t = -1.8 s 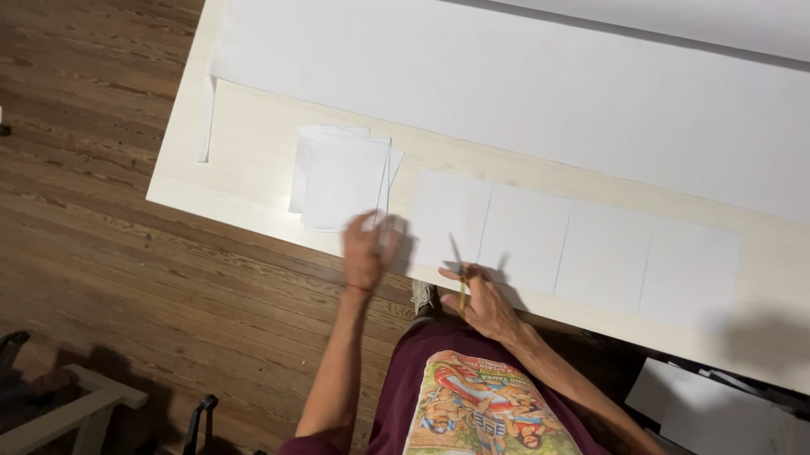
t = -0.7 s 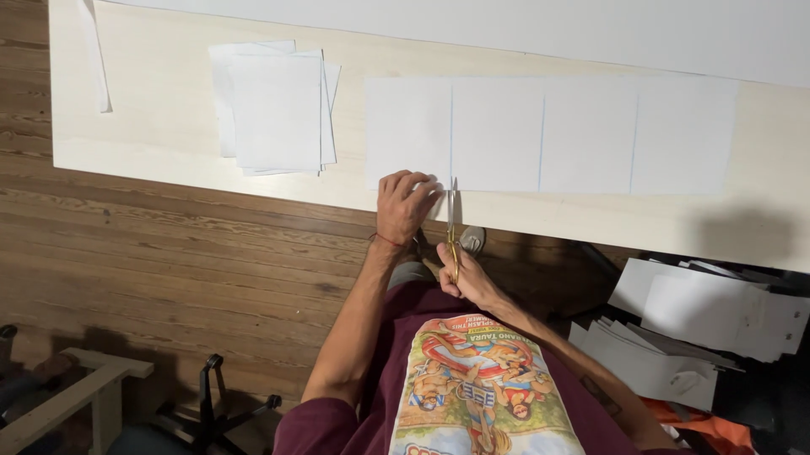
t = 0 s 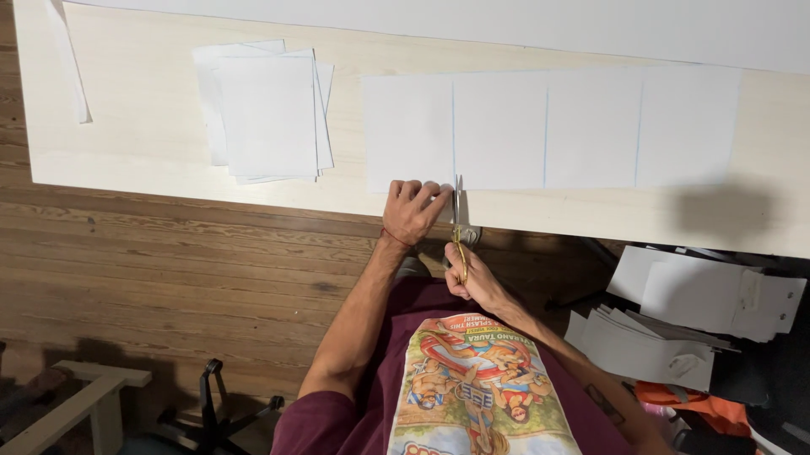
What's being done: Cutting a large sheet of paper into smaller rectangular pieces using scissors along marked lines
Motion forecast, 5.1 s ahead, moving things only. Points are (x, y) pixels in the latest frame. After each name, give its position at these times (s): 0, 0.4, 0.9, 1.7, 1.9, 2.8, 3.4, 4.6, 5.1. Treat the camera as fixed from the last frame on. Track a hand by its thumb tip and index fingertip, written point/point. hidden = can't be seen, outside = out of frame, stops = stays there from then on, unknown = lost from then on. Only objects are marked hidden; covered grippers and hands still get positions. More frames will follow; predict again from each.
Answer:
gold-handled scissors: (457, 229) (456, 229) (455, 225) (454, 221) (454, 219) (454, 207) (454, 192) (457, 179) (456, 180)
white paper strip with blue lines: (548, 130) (548, 126) (542, 128) (539, 130) (539, 128) (559, 121) (565, 119) (564, 126) (559, 130)
left hand: (447, 193)/(448, 191) (445, 192)/(448, 190) (445, 195)/(449, 191) (443, 202)/(449, 191) (442, 202)/(449, 189) (441, 205)/(447, 192) (443, 199)/(445, 192) (452, 211)/(453, 194) (455, 212)/(452, 194)
right hand: (451, 244)/(439, 260) (451, 245)/(441, 263) (449, 242)/(444, 260) (447, 236)/(440, 253) (446, 233)/(438, 250) (446, 216)/(428, 235) (446, 201)/(430, 224) (456, 184)/(452, 210) (455, 184)/(450, 212)

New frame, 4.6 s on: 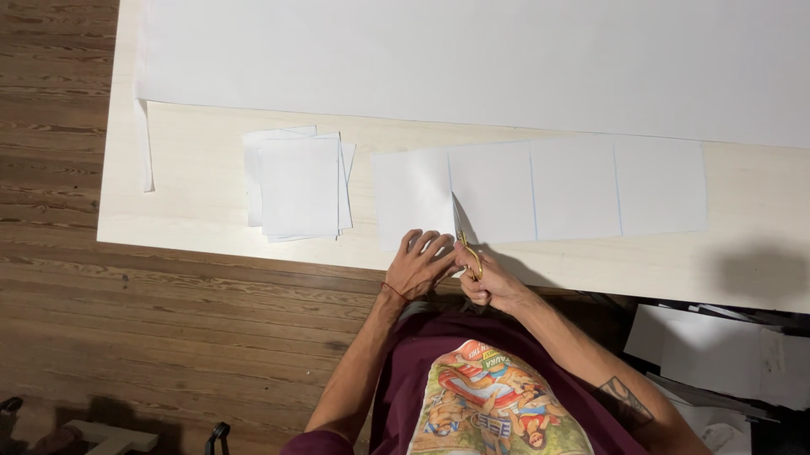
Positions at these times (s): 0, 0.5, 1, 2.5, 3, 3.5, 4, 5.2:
gold-handled scissors: (462, 236) (461, 237) (456, 231) (449, 182) (524, 196) (513, 215) (487, 246) (484, 274)
white paper strip with blue lines: (535, 191) (534, 194) (530, 185) (524, 165) (545, 200) (545, 200) (498, 215) (501, 178)
white paper rectangle: hidden hidden hidden hidden (403, 225) (298, 190) (296, 184) (296, 184)
left hand: (458, 265)/(459, 250) (461, 266)/(458, 249) (465, 273)/(457, 253) (467, 266)/(461, 245) (414, 278)/(421, 263) (319, 229)/(325, 218) (443, 261)/(440, 237) (461, 240)/(452, 221)
right hand: (461, 240)/(458, 264) (460, 241)/(457, 266) (447, 235)/(440, 254) (437, 186)/(436, 212) (501, 212)/(502, 213) (485, 232)/(495, 232) (484, 262)/(471, 276) (475, 287)/(475, 304)

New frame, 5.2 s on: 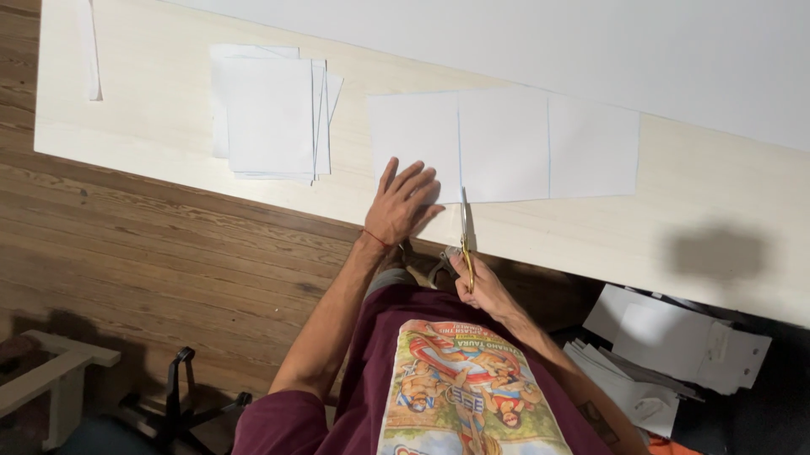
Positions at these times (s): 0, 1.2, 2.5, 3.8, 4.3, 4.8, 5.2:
gold-handled scissors: (464, 240) (459, 229) (454, 212) (451, 187) (450, 166) (449, 143) (449, 134)
white paper strip with blue lines: (504, 145) (497, 147) (495, 162) (491, 153) (489, 149) (485, 140) (487, 139)
left hand: (446, 203)/(439, 181) (452, 210)/(454, 205) (450, 232)/(449, 218) (459, 240)/(447, 218) (459, 233)/(448, 215) (461, 230)/(452, 210) (462, 230)/(458, 204)
right hand: (454, 254)/(451, 270) (451, 243)/(439, 257) (448, 215)/(439, 242) (442, 192)/(434, 212) (439, 169)/(436, 194) (439, 141)/(436, 169) (435, 137)/(435, 163)

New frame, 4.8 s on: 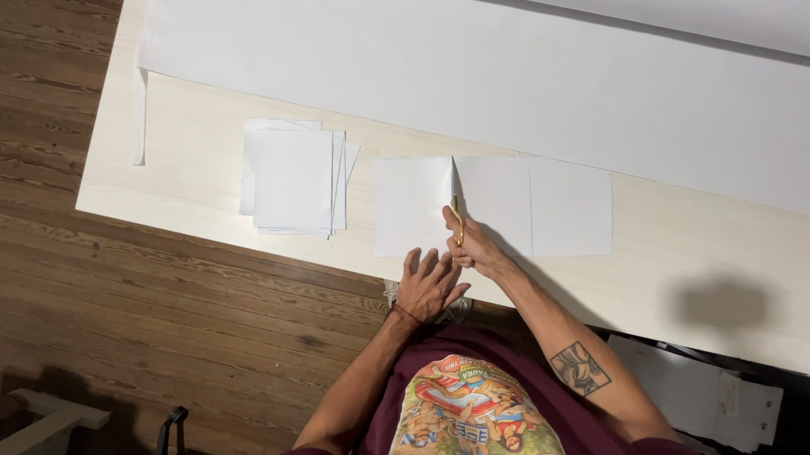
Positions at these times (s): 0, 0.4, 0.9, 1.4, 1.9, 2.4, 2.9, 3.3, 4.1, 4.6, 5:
gold-handled scissors: (454, 203) (454, 196) (511, 222) (484, 257) (462, 274) (482, 315) (471, 296) (470, 295) (470, 281) (469, 274) (470, 269)
white paper strip with blue lines: (492, 206) (495, 205) (472, 244) (472, 244) (472, 244) (472, 221) (474, 222) (476, 215) (474, 208) stops
white paper rectangle: hidden hidden (410, 216) (317, 175) (302, 179) stops
left hand: (468, 282)/(458, 264) (468, 282)/(463, 258) (412, 281)/(422, 259) (313, 223)/(322, 215) (366, 254)/(367, 225) (458, 255)/(453, 225) (459, 251)/(451, 222) (459, 250)/(450, 221) (456, 249)/(449, 218) (457, 249)/(449, 218) (461, 286)/(466, 269)
right hand: (445, 202)/(442, 226) (442, 198)/(441, 221) (490, 233)/(487, 239) (457, 277)/(475, 262) (445, 295)/(447, 301) (481, 331)/(473, 348) (461, 308)/(456, 321) (459, 305)/(452, 318) (461, 288)/(451, 305) (460, 281)/(448, 297) (470, 275)/(459, 300)

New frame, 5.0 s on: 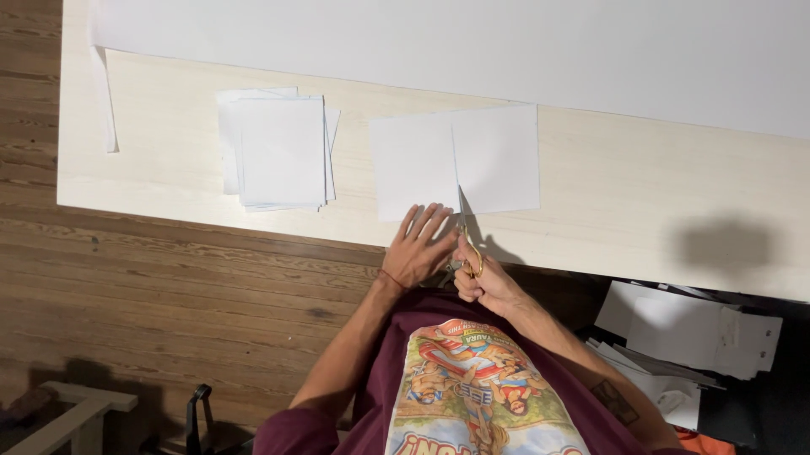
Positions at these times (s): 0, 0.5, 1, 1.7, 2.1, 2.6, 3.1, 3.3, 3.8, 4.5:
gold-handled scissors: (464, 230) (460, 234) (460, 226) (457, 206) (455, 193) (453, 175) (452, 171) (450, 164) (447, 155) (451, 151)
white paper strip with blue lines: (456, 162) (453, 163) (450, 166) (449, 164) (449, 162) (450, 158) (449, 159) (449, 159) (447, 159) (491, 160)
right hand: (465, 236)/(455, 262) (455, 239)/(444, 262) (453, 235)/(444, 262) (449, 210)/(440, 235) (448, 195)/(446, 222) (447, 178)/(445, 204) (447, 174)/(444, 198) (441, 169)/(440, 192) (441, 158)/(439, 184) (443, 157)/(441, 179)

